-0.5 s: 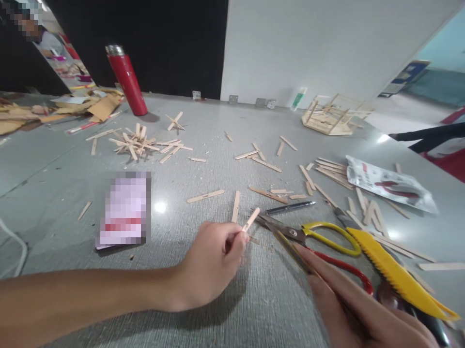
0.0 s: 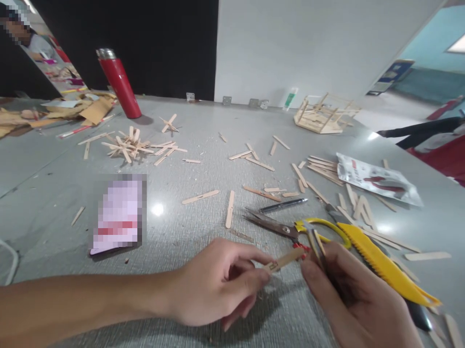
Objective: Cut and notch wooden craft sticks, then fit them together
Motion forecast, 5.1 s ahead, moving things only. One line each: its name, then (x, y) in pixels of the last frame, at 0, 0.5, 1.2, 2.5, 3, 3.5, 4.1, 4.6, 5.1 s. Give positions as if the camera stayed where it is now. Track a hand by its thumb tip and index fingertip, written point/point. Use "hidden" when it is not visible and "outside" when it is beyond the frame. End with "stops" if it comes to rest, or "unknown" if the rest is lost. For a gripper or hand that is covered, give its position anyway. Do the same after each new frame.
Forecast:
notched wooden craft stick: (283, 260) (274, 261) (268, 262) (269, 245) (266, 250) (259, 251) (261, 247) stops
slim metal craft knife: (323, 261) (302, 282) (292, 275) (292, 268) (280, 274) (270, 280) (283, 287) (278, 275) (286, 289)
left hand: (274, 277)/(285, 291) (278, 280)/(269, 281) (268, 280)/(267, 284) (258, 255)/(255, 281) (255, 263)/(241, 283) (253, 260)/(239, 279) (253, 258)/(236, 278) (253, 254)/(238, 277) (253, 258)/(242, 281)
right hand: (296, 264)/(305, 279) (285, 271)/(289, 267) (276, 271)/(280, 268) (306, 280)/(284, 248) unknown

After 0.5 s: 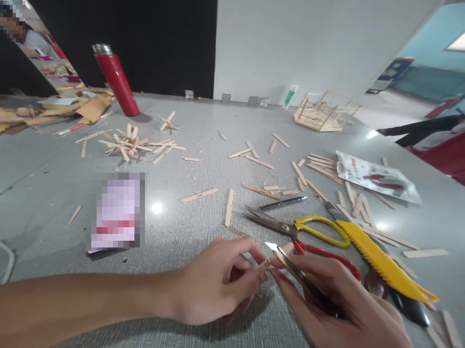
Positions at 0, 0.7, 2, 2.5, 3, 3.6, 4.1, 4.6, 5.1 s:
notched wooden craft stick: (275, 259) (268, 260) (270, 243) (266, 248) (260, 248) (261, 245) stops
slim metal craft knife: (302, 280) (292, 273) (293, 266) (281, 272) (270, 277) (283, 285) (278, 273) (286, 287) (276, 276)
left hand: (278, 278)/(269, 279) (268, 277)/(267, 282) (258, 253)/(255, 279) (255, 261)/(241, 281) (253, 258)/(239, 277) (253, 256)/(236, 276) (253, 252)/(238, 275) (253, 256)/(241, 279) (251, 256)/(244, 281)
right hand: (285, 269)/(289, 265) (276, 269)/(280, 266) (307, 278)/(285, 246) unknown

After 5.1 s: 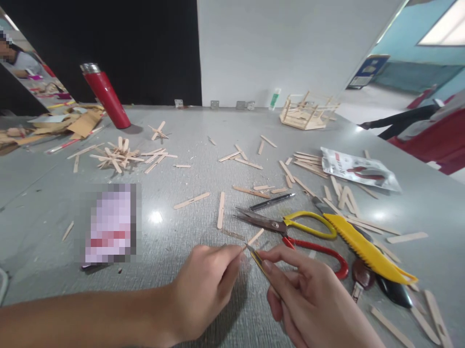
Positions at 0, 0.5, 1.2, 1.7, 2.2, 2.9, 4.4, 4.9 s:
slim metal craft knife: (265, 272) (262, 265) (263, 269) (260, 266) (263, 268) (258, 266) stops
left hand: (241, 255)/(236, 279) (242, 254)/(232, 279) (244, 257)/(240, 282) (243, 256)/(240, 279) (243, 252)/(242, 275) (244, 256)/(247, 278) (239, 255)/(230, 277) (236, 257)/(235, 278)
right hand: (257, 254)/(254, 263) (265, 264)/(256, 271) (256, 260)/(256, 268) (255, 257)/(253, 266) (253, 256)/(255, 272) (251, 256)/(249, 260) (256, 258)/(254, 265) (257, 262)/(254, 266)

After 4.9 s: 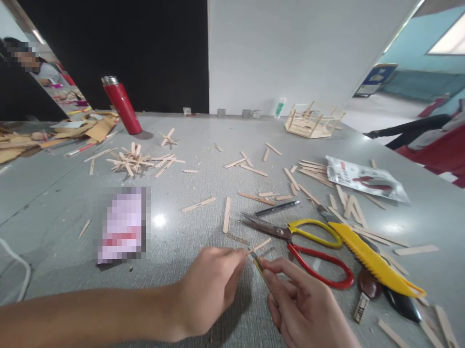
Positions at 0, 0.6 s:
right hand: (262, 267)/(259, 272) (258, 257)/(255, 270)

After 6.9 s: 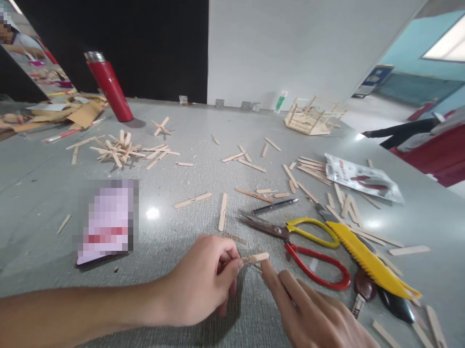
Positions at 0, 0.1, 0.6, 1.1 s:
notched wooden craft stick: (253, 259) (253, 259) (254, 260) (258, 250)
left hand: (248, 259)/(238, 282) (248, 259)/(239, 281) (248, 260)/(238, 279) (243, 250)/(243, 260)
right hand: (304, 301)/(267, 267) (300, 300)/(265, 265) (296, 296)/(261, 262) (347, 244)/(329, 220)

